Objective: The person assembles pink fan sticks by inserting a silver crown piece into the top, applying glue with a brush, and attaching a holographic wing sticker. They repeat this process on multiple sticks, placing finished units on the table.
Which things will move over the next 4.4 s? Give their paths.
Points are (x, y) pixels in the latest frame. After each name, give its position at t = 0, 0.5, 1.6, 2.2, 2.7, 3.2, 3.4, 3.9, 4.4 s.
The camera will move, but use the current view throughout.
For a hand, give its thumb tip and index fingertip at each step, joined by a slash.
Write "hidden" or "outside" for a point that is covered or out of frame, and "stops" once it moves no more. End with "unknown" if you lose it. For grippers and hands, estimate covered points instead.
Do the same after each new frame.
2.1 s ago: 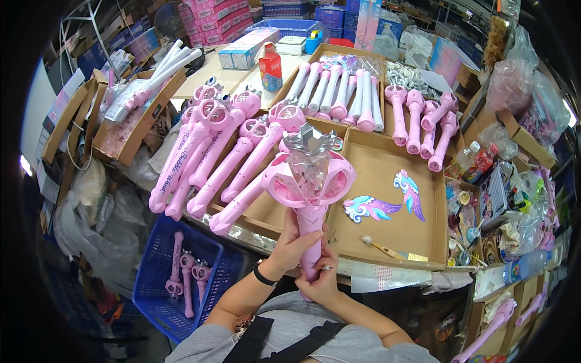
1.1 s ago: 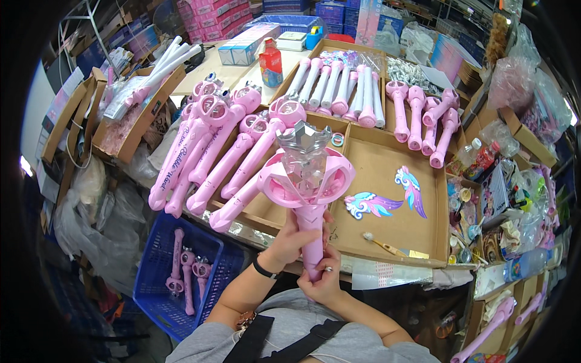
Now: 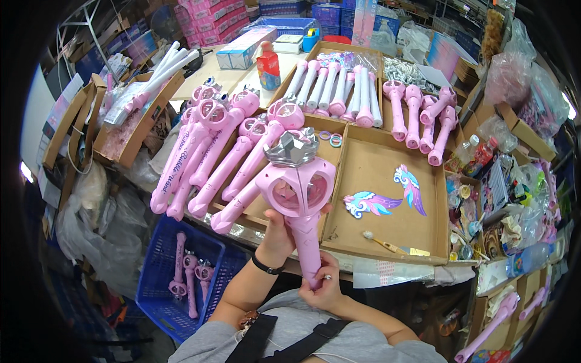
pink wand with silver crown: (302, 221) (305, 224) (309, 236) (327, 258) (327, 260) (335, 252) (336, 251) (329, 262) (334, 256)
small white-handled screwdriver: (327, 277) (326, 280) (333, 263) (400, 254) (398, 261) (398, 248) (397, 247) (392, 255) (392, 252)
left hand: (263, 217)/(309, 189) (317, 245)/(324, 208) (285, 243)/(295, 186) (299, 248)/(324, 223) (301, 243)/(336, 239) (324, 291)/(309, 214) (324, 293)/(305, 214) (317, 298)/(299, 224) unknown
right hand: (302, 281)/(318, 272) (301, 280)/(319, 273) (308, 284)/(323, 269) (362, 256)/(379, 254) (356, 267)/(379, 261) (357, 265)/(382, 250) (352, 272)/(380, 245) (340, 285)/(371, 251) (339, 287)/(372, 253)

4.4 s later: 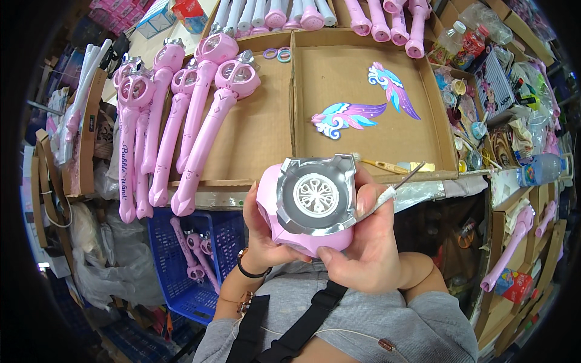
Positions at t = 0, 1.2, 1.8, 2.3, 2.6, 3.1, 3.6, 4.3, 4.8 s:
pink wand with silver crown: (303, 221) (297, 172) (419, 175) (442, 178) (528, 244) (509, 267) (513, 270) stops
pink wand with silver crown: (212, 127) (212, 127) (212, 127) (212, 127) (212, 127) (212, 127) (216, 117) (259, 153) (268, 161)
small white-handled screwdriver: (388, 194) (344, 207) (415, 220) (436, 223) (522, 263) hidden hidden (326, 216) (323, 218)
right hand: (325, 256)/(358, 206) (305, 221)/(329, 204) (384, 205)/(406, 211) (404, 207)/(429, 215) (514, 245)/(520, 254) (506, 270)/(506, 269) (496, 217)/(504, 207) (311, 247)/(319, 226) (311, 254)/(317, 232)

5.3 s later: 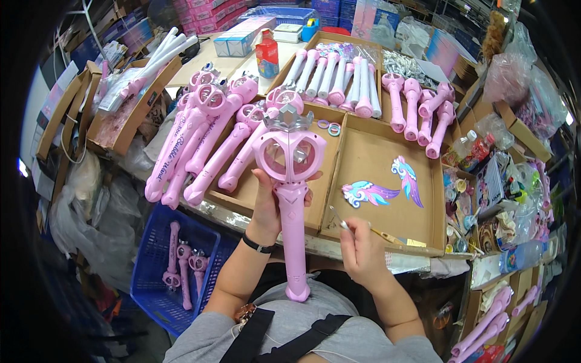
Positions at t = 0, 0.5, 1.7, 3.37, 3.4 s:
pink wand with silver crown: (291, 201) (295, 205) (312, 246) (305, 240) (304, 237)
small white-handled screwdriver: (343, 223) (333, 207) hidden (325, 261) (326, 261)
left hand: (248, 169)/(304, 160) (258, 174)/(307, 169) (319, 266)/(309, 209) (307, 257)/(308, 206) (308, 254)/(302, 203)
right hand: (341, 234)/(344, 227) (339, 215)/(344, 208) (328, 257)/(331, 269) (330, 256)/(342, 271) (332, 258)/(340, 272)

